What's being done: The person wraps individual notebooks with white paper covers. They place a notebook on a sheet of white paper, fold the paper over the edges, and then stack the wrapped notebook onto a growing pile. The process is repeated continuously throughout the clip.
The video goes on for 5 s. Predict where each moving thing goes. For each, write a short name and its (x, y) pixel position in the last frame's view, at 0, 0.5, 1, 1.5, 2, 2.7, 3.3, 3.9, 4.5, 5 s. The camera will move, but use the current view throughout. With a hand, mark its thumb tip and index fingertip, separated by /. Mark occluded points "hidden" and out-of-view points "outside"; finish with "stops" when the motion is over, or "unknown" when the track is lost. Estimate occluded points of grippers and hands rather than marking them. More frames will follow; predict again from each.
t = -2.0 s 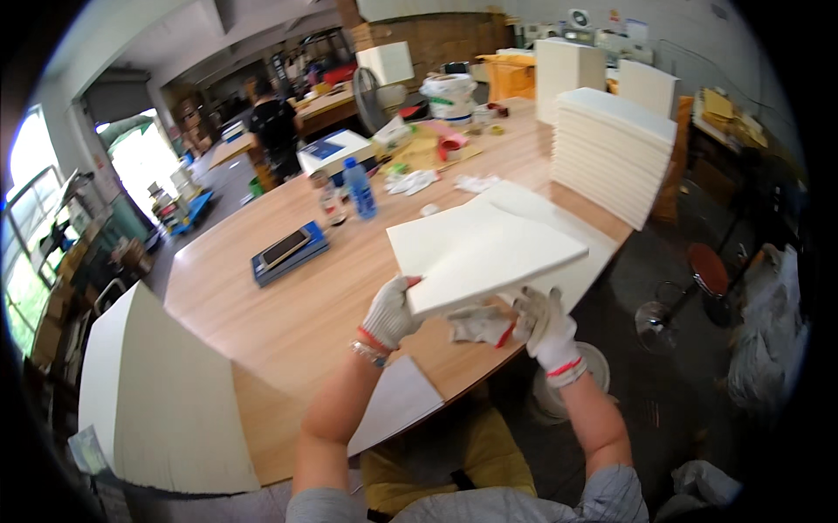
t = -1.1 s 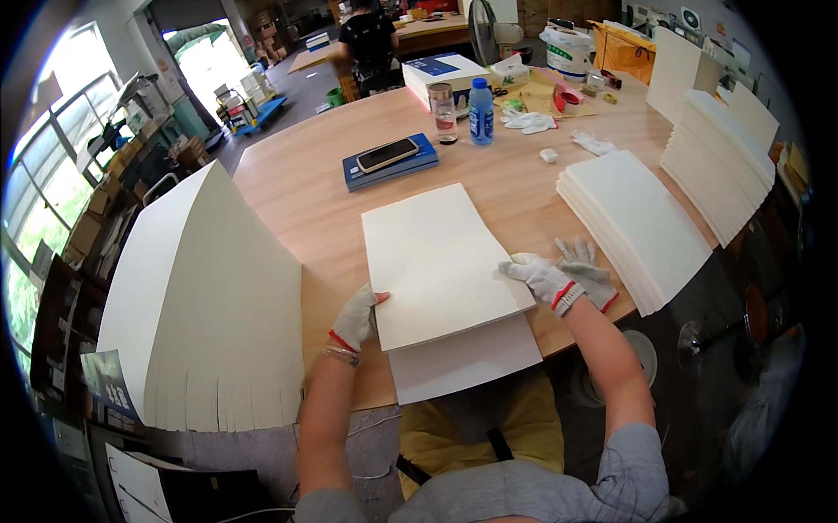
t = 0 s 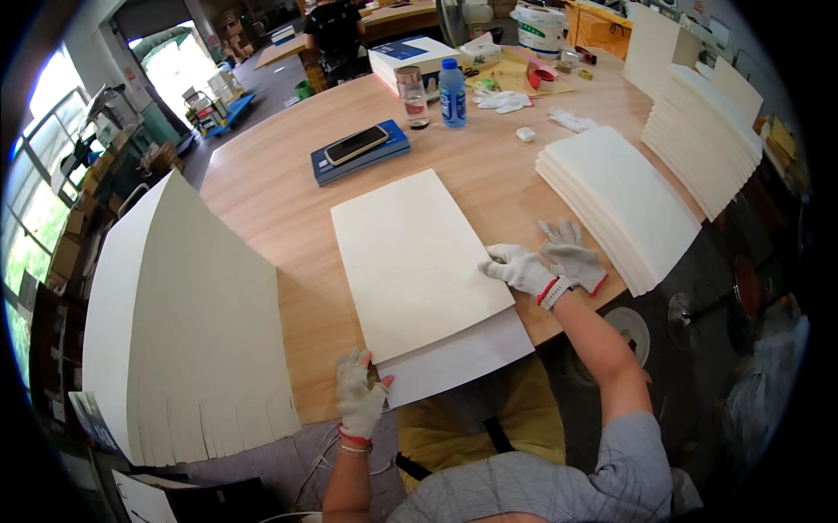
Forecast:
white notebook with blue flap: (416, 264) (418, 263) (418, 264) (420, 259) (424, 258) (424, 250) (419, 249) (411, 259) (398, 255) (93, 298)
loose white glove with red cuff: (574, 258) (574, 258) (574, 258) (574, 258) (574, 258) (364, 366) (581, 261) stops
left hand: (389, 379)/(368, 354) (386, 381)/(365, 355) (423, 393)/(410, 345) (384, 345)/(376, 339) (387, 329)/(400, 278) (403, 327)/(467, 304) (418, 328)/(451, 301) (491, 347)/(482, 315) (372, 324)/(382, 315) (81, 409)/(55, 401)
right hand: (479, 265)/(477, 261) (478, 274)/(485, 264) (480, 304)/(481, 300) (485, 306)/(482, 299) (476, 290)/(490, 273) (368, 384)/(365, 371) (489, 262)/(495, 258) (461, 243)/(469, 259) (460, 226)/(451, 222) (176, 221)/(181, 214)

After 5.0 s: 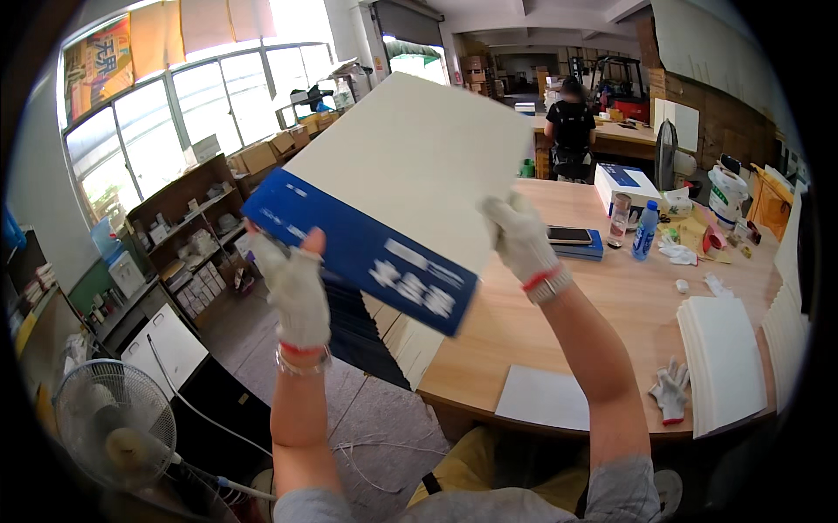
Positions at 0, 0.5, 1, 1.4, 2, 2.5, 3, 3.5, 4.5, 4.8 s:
white notebook with blue flap: (393, 196) (369, 216) (382, 202) stops
white notebook with blue flap: (727, 360) (727, 360) (727, 360) (727, 360) (731, 340) (613, 342) (566, 335) (568, 335) (576, 330) (572, 327)
left hand: (321, 235)/(278, 214) (274, 246)/(256, 247) (422, 319)/(417, 296) (708, 367)/(708, 385) (720, 348)/(719, 358) (566, 334)/(576, 330) (518, 341)/(513, 339) (494, 404)/(496, 375) (511, 409)/(538, 380) (517, 370)/(508, 368)
right hand: (486, 203)/(483, 202) (407, 207)/(427, 221) (600, 353)/(603, 342) (672, 419)/(678, 412) (672, 423)/(677, 420) (667, 362)/(655, 368) (609, 358)/(607, 359) (606, 362)/(608, 360) (605, 381)/(600, 383) (591, 385)/(600, 386)

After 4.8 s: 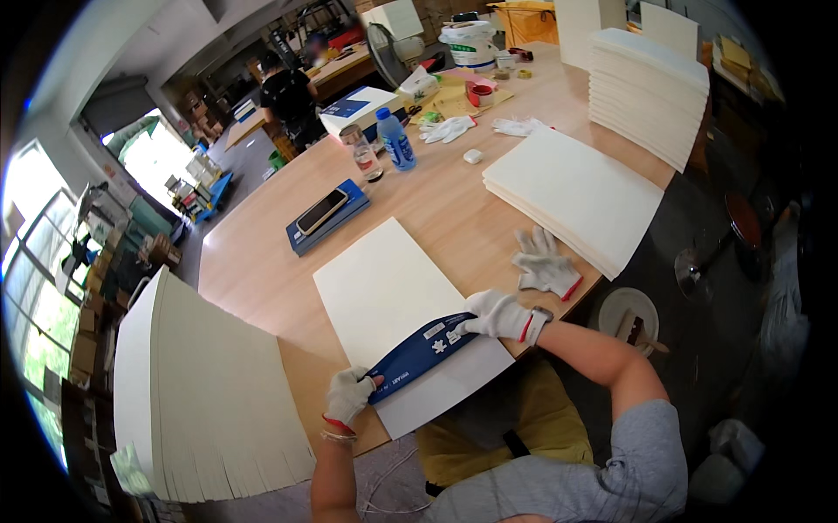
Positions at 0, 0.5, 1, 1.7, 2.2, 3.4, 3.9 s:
white notebook with blue flap: (389, 301) (396, 295) (395, 290) (392, 299) (393, 295) (129, 385) (131, 366)
loose white glove with red cuff: (546, 265) (546, 265) (392, 398) (531, 255) (545, 260) stops
left hand: (380, 377)/(373, 379) (391, 365)/(427, 315) (395, 360)/(446, 328) (393, 366)/(437, 332) (395, 363)/(415, 371) (128, 460)/(123, 473) (333, 453)/(262, 447)
right hand: (458, 330)/(470, 319) (465, 303)/(474, 286) (408, 401)/(400, 393) (508, 275)/(513, 261) (432, 250)/(436, 272) (144, 350)/(171, 338) (216, 371)/(177, 364)

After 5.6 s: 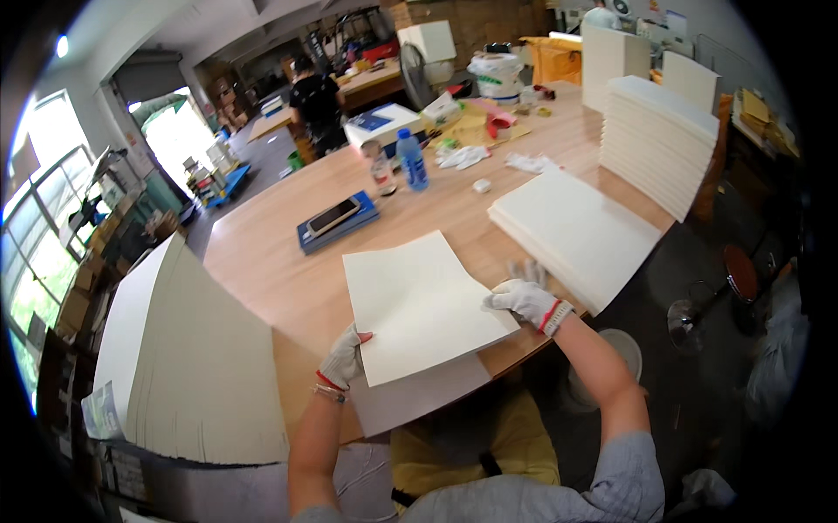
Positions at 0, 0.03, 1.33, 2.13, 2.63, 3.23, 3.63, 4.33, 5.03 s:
white notebook with blue flap: (422, 303) (414, 306) (385, 313) (384, 309) (387, 307) (388, 302) (380, 306) (376, 310) (379, 284)
loose white glove with red cuff: (529, 275) (529, 275) (529, 275) (529, 275) (529, 275) (350, 405) (458, 340) (541, 297) (541, 297)
left hand: (374, 326)/(382, 314) (364, 334)/(372, 321) (367, 417)/(347, 393) (367, 385)/(363, 382) (371, 374)/(415, 330) (379, 371)/(436, 346) (376, 376)/(431, 349) (378, 361)/(385, 379) (371, 350)/(392, 336)
right hand: (500, 283)/(491, 289) (480, 295)/(478, 301) (443, 316)/(452, 312) (441, 341)/(444, 339) (442, 329)/(452, 312) (357, 422)/(353, 412) (464, 370)/(466, 358) (418, 273)/(414, 291) (412, 252)/(415, 248)

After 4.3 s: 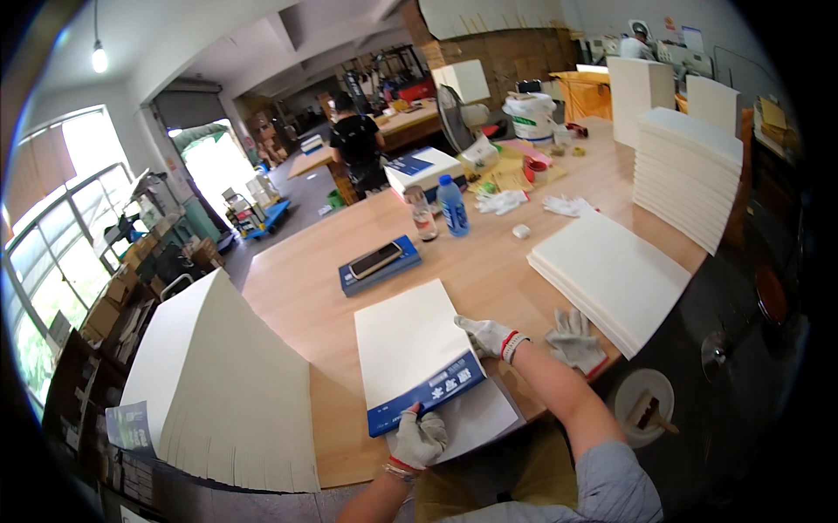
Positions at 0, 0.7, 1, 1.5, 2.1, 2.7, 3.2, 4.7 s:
white notebook with blue flap: (414, 353) (418, 329) (352, 313) (159, 360) (158, 348) stops
white notebook with blue flap: (611, 275) (611, 275) (611, 275) (611, 275) (611, 275) (611, 275) (623, 263) (426, 359)
left hand: (413, 403)/(419, 421) (409, 393)/(429, 379) (349, 411)/(336, 380) (123, 418)/(104, 422) (328, 444)/(250, 425) (557, 302)/(575, 309) (608, 279)/(622, 303) (397, 453)/(379, 427)
right hand: (458, 318)/(453, 336) (453, 299)/(455, 293) (436, 295)/(430, 286) (173, 327)/(199, 336) (212, 359)/(185, 354) (592, 355)/(601, 338) (602, 374)/(605, 361) (480, 353)/(486, 348)

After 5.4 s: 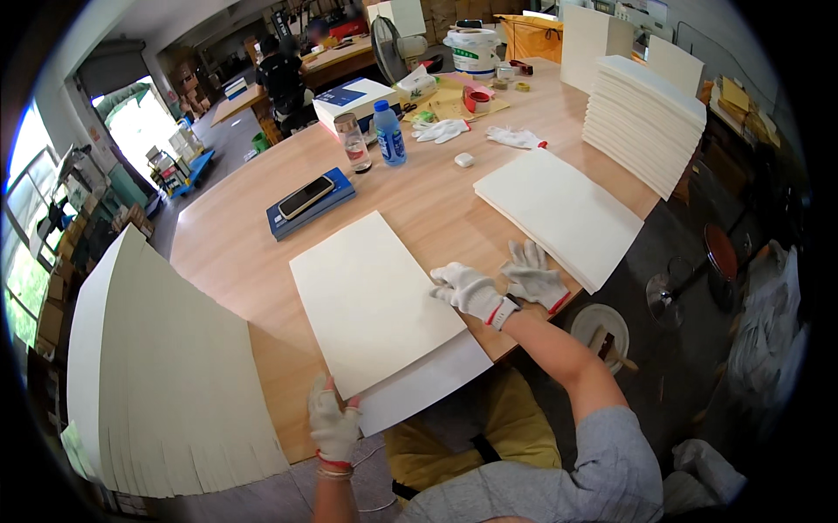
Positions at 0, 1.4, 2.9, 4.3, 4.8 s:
white notebook with blue flap: (375, 301) (385, 296) (367, 297) (365, 299) (335, 290)
loose white glove with red cuff: (536, 277) (536, 277) (506, 258) (533, 269) (533, 269)
left hand: (359, 402)/(332, 380) (456, 388)/(444, 342) (363, 367)/(416, 330) (373, 361)/(401, 363) (342, 360)/(347, 355)
right hand: (429, 289)/(433, 284) (435, 305)/(435, 316) (488, 270)/(491, 251) (415, 257)/(424, 284) (406, 254)/(398, 249)

